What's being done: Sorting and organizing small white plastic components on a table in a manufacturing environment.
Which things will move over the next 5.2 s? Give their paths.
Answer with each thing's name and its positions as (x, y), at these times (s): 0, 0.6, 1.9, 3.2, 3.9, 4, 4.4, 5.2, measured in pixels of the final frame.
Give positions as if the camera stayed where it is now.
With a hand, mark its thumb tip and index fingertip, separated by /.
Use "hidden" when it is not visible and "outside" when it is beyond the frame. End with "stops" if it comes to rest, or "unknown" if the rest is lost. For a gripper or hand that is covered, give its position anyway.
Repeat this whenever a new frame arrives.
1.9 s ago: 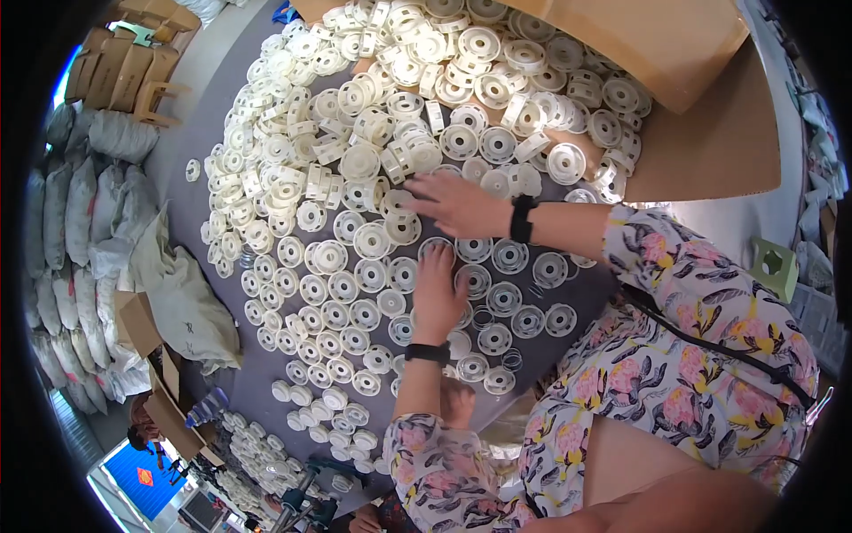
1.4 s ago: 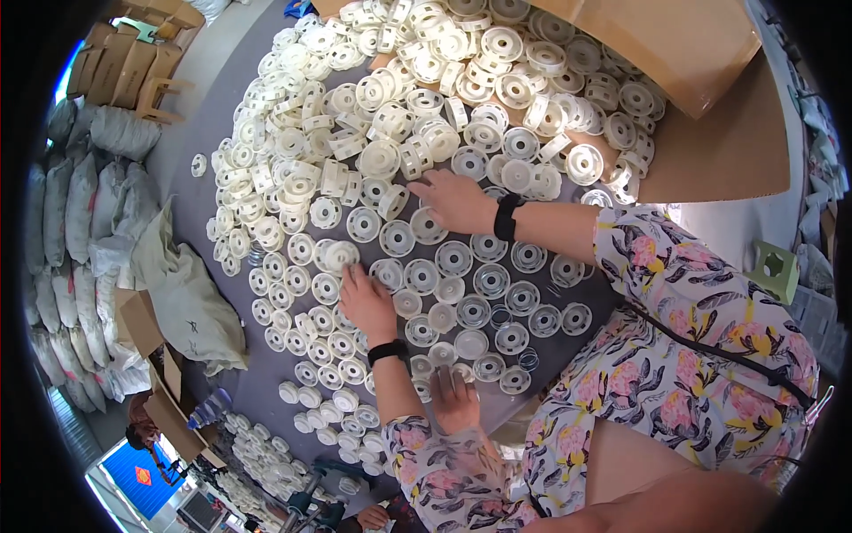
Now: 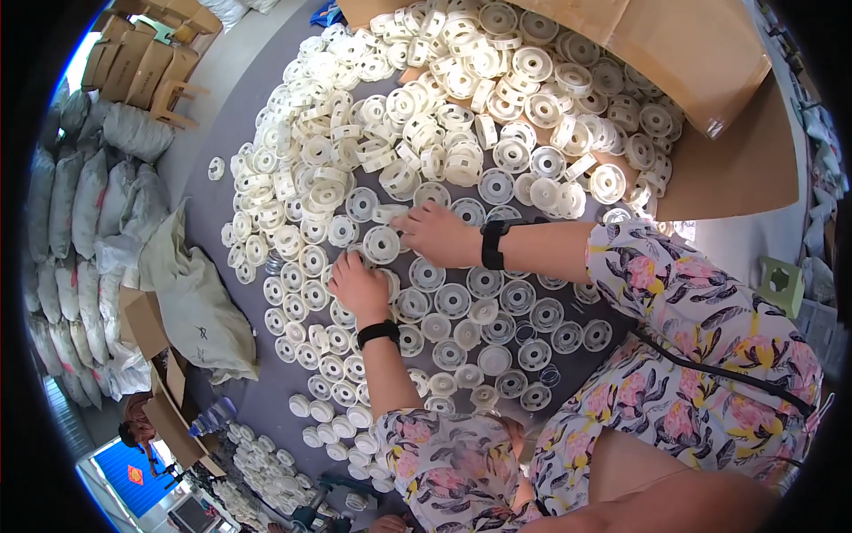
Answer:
white and blue wipes packet: hidden hidden hidden (670, 217) (660, 222) (654, 223) (653, 214) (784, 192)
left hand: (375, 270)/(355, 249) (400, 260)/(370, 236) (395, 272)/(389, 268) (546, 331)/(534, 321) (646, 262)/(635, 256) (638, 258)/(627, 252) (638, 251)/(626, 247) (776, 206)/(763, 209)
right hand: (424, 248)/(403, 240) (419, 206)/(406, 194) (524, 263)/(511, 245) (698, 221)/(694, 210) (719, 162)/(720, 146) (723, 199)/(724, 182) (693, 259)/(689, 248) (755, 275)/(743, 274)

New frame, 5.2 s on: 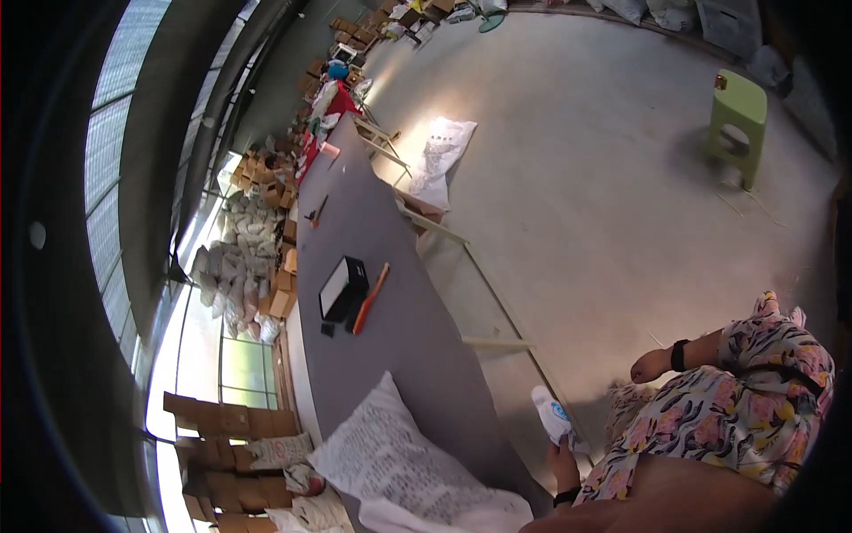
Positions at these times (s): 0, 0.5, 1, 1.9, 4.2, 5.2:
white and blue wipes packet: (552, 416) (457, 281) (363, 232) (247, 190) hidden hidden
left hand: (558, 446)/(561, 442) (454, 295)/(458, 299) (360, 223)/(366, 228) (236, 194)/(236, 195) (407, 126)/(404, 134) (481, 76)/(478, 75)
right hand: (625, 388)/(624, 384) (674, 238)/(675, 242) (505, 126)/(509, 128) (437, 66)/(446, 69) (467, 167)/(476, 174) (550, 236)/(552, 248)

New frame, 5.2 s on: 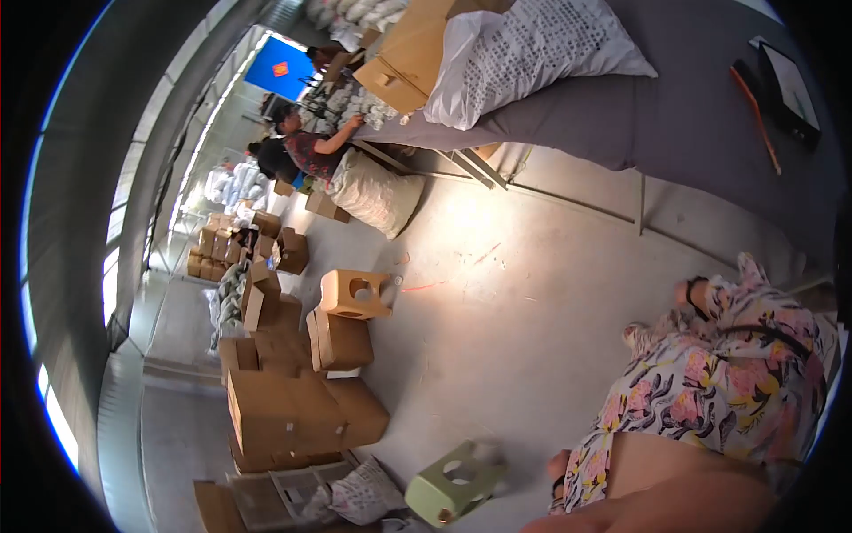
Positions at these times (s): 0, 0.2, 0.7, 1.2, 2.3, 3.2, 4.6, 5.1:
left hand: (557, 447)/(552, 453) (532, 437)/(527, 441) (402, 319)/(406, 320) (373, 184)/(378, 186) (433, 16)/outside (403, 49)/(407, 33) (403, 83)/(407, 74) (383, 89)/(385, 83)
right hand: (665, 303)/(667, 300) (588, 289)/(591, 292) (495, 205)/(499, 187) (372, 96)/(378, 79) (438, 29)/(446, 25) (407, 44)/(413, 30) (420, 81)/(428, 75) (462, 15)/(473, 9)

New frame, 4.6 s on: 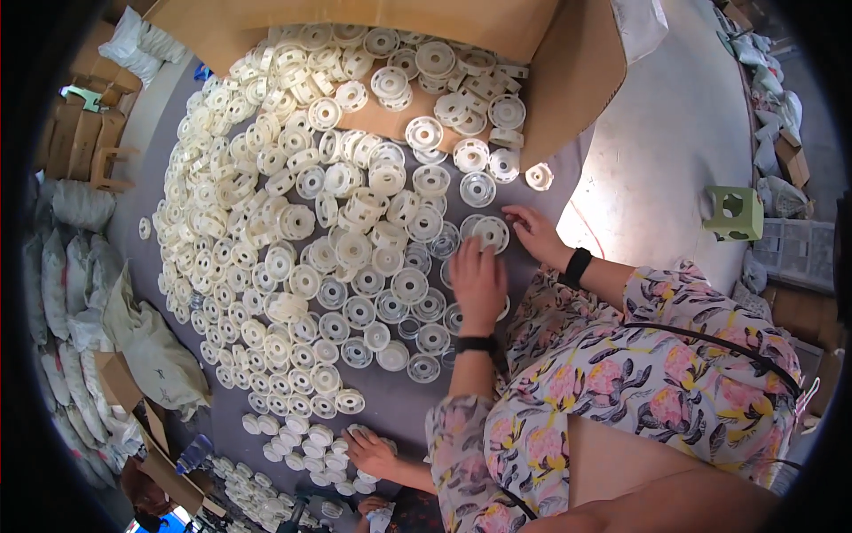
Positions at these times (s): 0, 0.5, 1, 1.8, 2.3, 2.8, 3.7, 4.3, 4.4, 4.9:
bunch of metal springs: hidden hidden hidden hidden hidden (542, 77) (423, 392) (393, 414) (394, 411) (398, 419)
round white plastic cap: (393, 356) (393, 356) (393, 356) (393, 356) (393, 356) (393, 356) (393, 356) (393, 356) (393, 356) (319, 487)
left hand: (496, 263)/(488, 245) (450, 327)/(440, 316) unknown
right hand: (514, 226)/(505, 210) (608, 64)/(609, 53) (510, 27)/(511, 17) (544, 79)/(547, 63) (502, 30)/(503, 15) (549, 71)/(544, 72) (424, 370)/(415, 376) (387, 394)/(386, 408) (387, 396)/(388, 409) (390, 404)/(394, 416)

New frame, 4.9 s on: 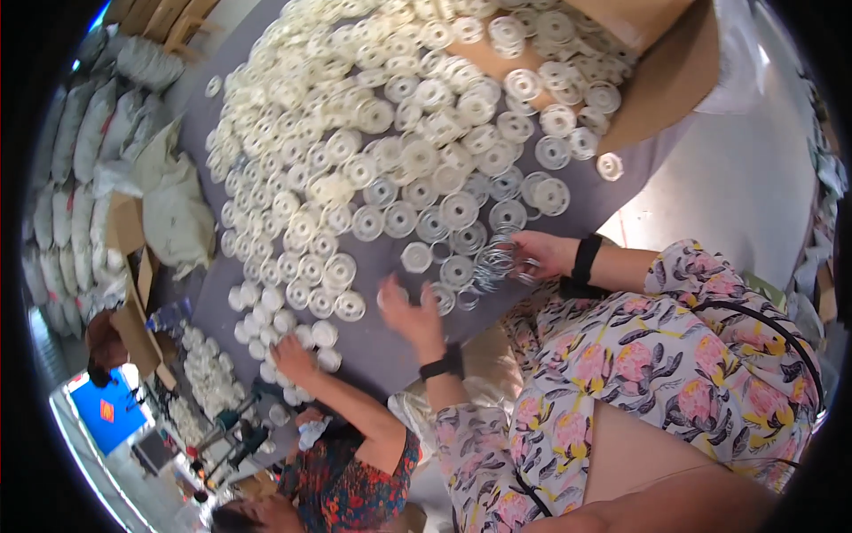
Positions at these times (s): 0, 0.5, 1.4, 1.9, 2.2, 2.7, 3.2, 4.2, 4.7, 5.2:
bunch of metal springs: (498, 263) (496, 303) (475, 307) (470, 296) (461, 299) (477, 297) (469, 295) (473, 247) (494, 252) (476, 277)
round white plastic cap: (391, 297) (390, 315) stops
left hand: (429, 286)/(397, 274) (475, 280)/(459, 270) (406, 327)/(397, 323) (442, 315)/(431, 305) (434, 312)/(423, 301) (425, 319)/(418, 312) (435, 306)/(423, 295) (421, 287)/(444, 293) (423, 299)/(423, 284) (453, 296)/(445, 281)
right hand: (498, 241)/(498, 256) (482, 261)/(495, 300) (466, 297)/(460, 308) (465, 283)/(465, 287) (459, 274)/(455, 278) (463, 265)/(454, 282) (463, 277)/(461, 271) (478, 262)/(466, 227) (478, 229)/(477, 236) (478, 265)/(485, 255)

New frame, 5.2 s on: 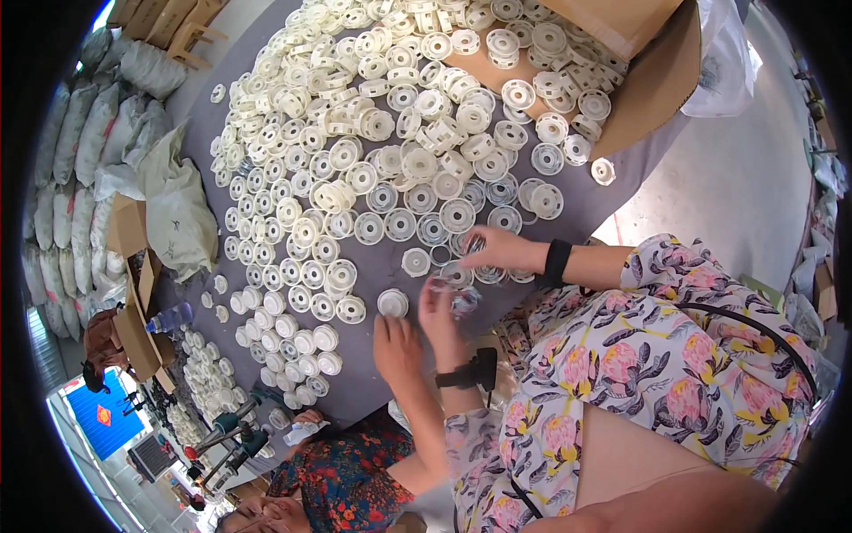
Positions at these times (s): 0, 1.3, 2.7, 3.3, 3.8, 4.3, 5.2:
bunch of metal springs: (462, 272) (478, 262) (492, 205) (512, 208) (519, 216) (502, 226) (525, 219)
white plastic disc: (369, 228) (369, 228) (369, 228) (369, 228) (366, 237) (369, 261) (380, 202)
left hand: (442, 288)/(436, 275) (456, 284)/(443, 270) (428, 263)/(409, 256) (399, 260)/(394, 260) (377, 250)/(367, 242) (386, 266)/(366, 247) (389, 215)/(363, 203)
right hand: (463, 262)/(470, 253) (471, 260)/(468, 258) (478, 221)/(480, 202) (498, 220)/(502, 203) (506, 224)/(510, 208) (494, 234)/(497, 215) (507, 232)/(512, 214)

